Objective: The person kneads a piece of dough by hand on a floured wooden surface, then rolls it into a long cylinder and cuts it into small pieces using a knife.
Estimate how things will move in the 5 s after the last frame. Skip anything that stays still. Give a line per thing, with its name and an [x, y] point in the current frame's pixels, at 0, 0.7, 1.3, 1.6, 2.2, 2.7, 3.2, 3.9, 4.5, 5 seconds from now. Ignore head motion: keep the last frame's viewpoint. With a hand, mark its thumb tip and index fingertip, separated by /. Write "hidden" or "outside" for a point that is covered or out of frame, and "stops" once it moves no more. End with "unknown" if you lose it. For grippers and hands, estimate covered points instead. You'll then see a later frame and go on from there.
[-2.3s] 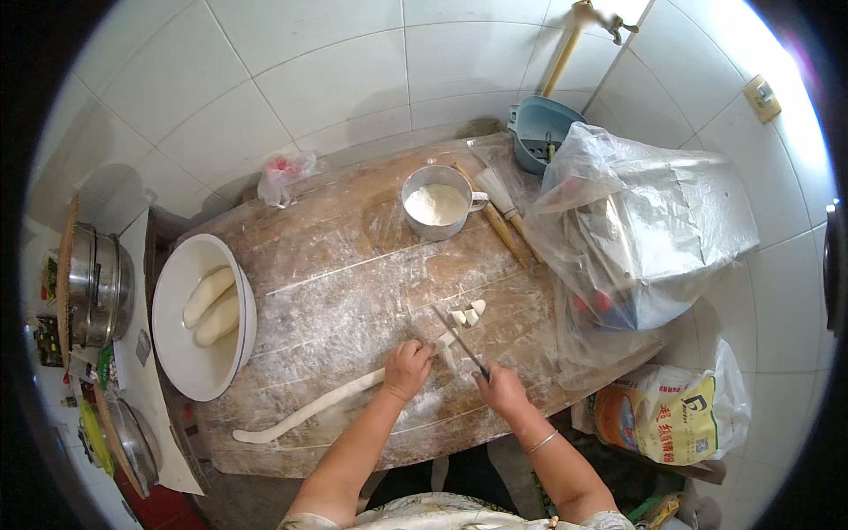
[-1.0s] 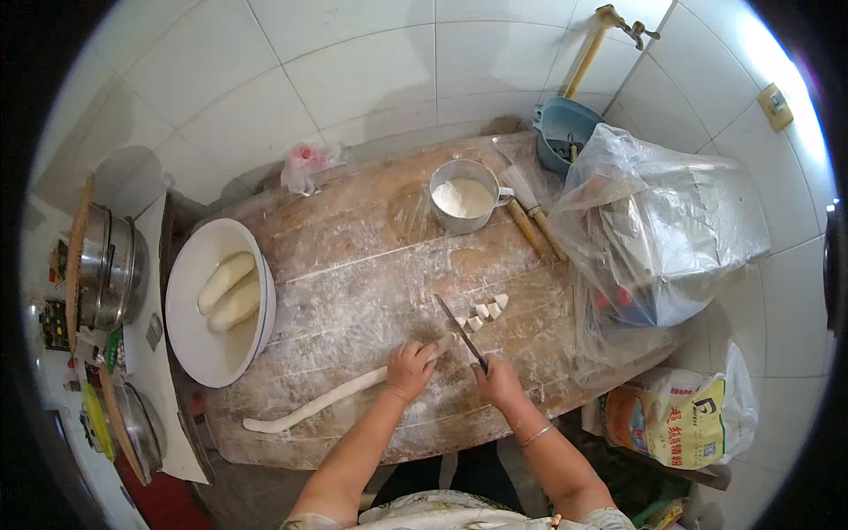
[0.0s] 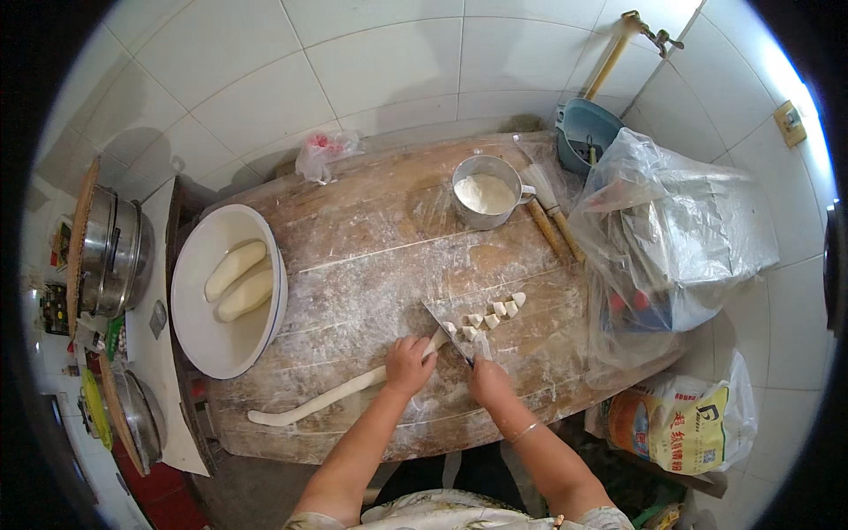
kitchen cleaver: [448, 333] [436, 340] [431, 347] [429, 341] [422, 344] [406, 344] [409, 366] [388, 355] [439, 286] [547, 280]
long dough rope: [344, 390] [342, 392] [334, 394] [331, 396] [330, 396] [326, 400] [322, 403] [318, 404] [351, 390] [421, 365]
batch of small dough pieces: [492, 317] [492, 317] [492, 317] [492, 317] [492, 317] [492, 317] [492, 317] [492, 317] [458, 277] [479, 259]
left hand: [432, 355]/[428, 341] [425, 367]/[421, 351] [416, 362]/[408, 349] [410, 375]/[411, 359] [400, 368]/[392, 357] [394, 372]/[387, 360] [396, 382]/[391, 368] [383, 375]/[372, 364] [407, 373]/[409, 358] [480, 355]/[480, 335]
right hand: [466, 369]/[476, 369] [459, 376]/[469, 374] [453, 375]/[463, 377] [449, 377]/[459, 375] [442, 376]/[452, 375] [432, 378]/[441, 376] [433, 395]/[446, 394] [413, 386]/[425, 384] [468, 316]/[476, 313] [528, 305]/[526, 310]

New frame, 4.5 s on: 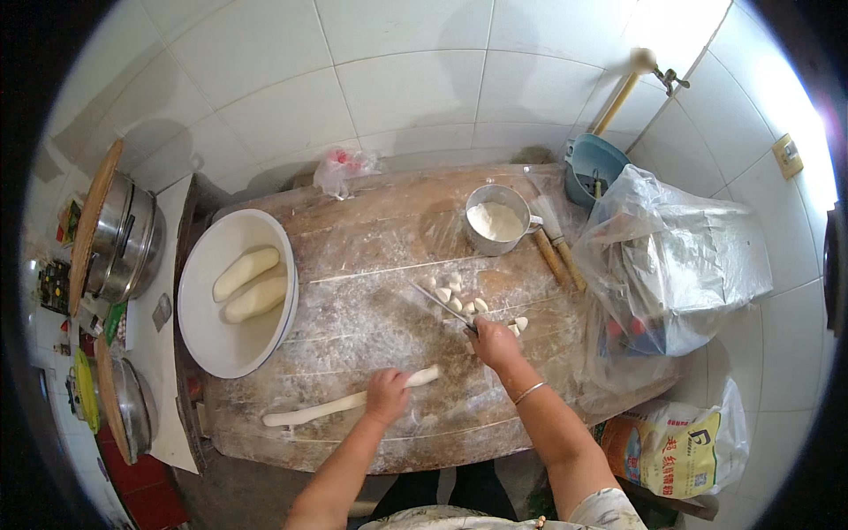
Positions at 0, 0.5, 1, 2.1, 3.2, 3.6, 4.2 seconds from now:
kitchen cleaver: [444, 306] [547, 306] [550, 302] [507, 358] [495, 358] [492, 347] [478, 355]
long dough rope: [351, 401] [422, 380] [442, 376] [419, 388] [408, 387] stops
batch of small dough pieces: [461, 299] [477, 282] stops
left hand: [407, 389]/[410, 374] [479, 374]/[480, 355] [413, 285]/[413, 271] [471, 378]/[478, 366] [464, 371]/[459, 359] [458, 385]/[466, 369] [456, 383]/[452, 369]
right hand: [470, 336]/[478, 334] [528, 329]/[525, 334] [527, 329]/[523, 331] [530, 393]/[541, 390] [512, 391]/[524, 387] [508, 383]/[518, 381] [499, 391]/[508, 389]

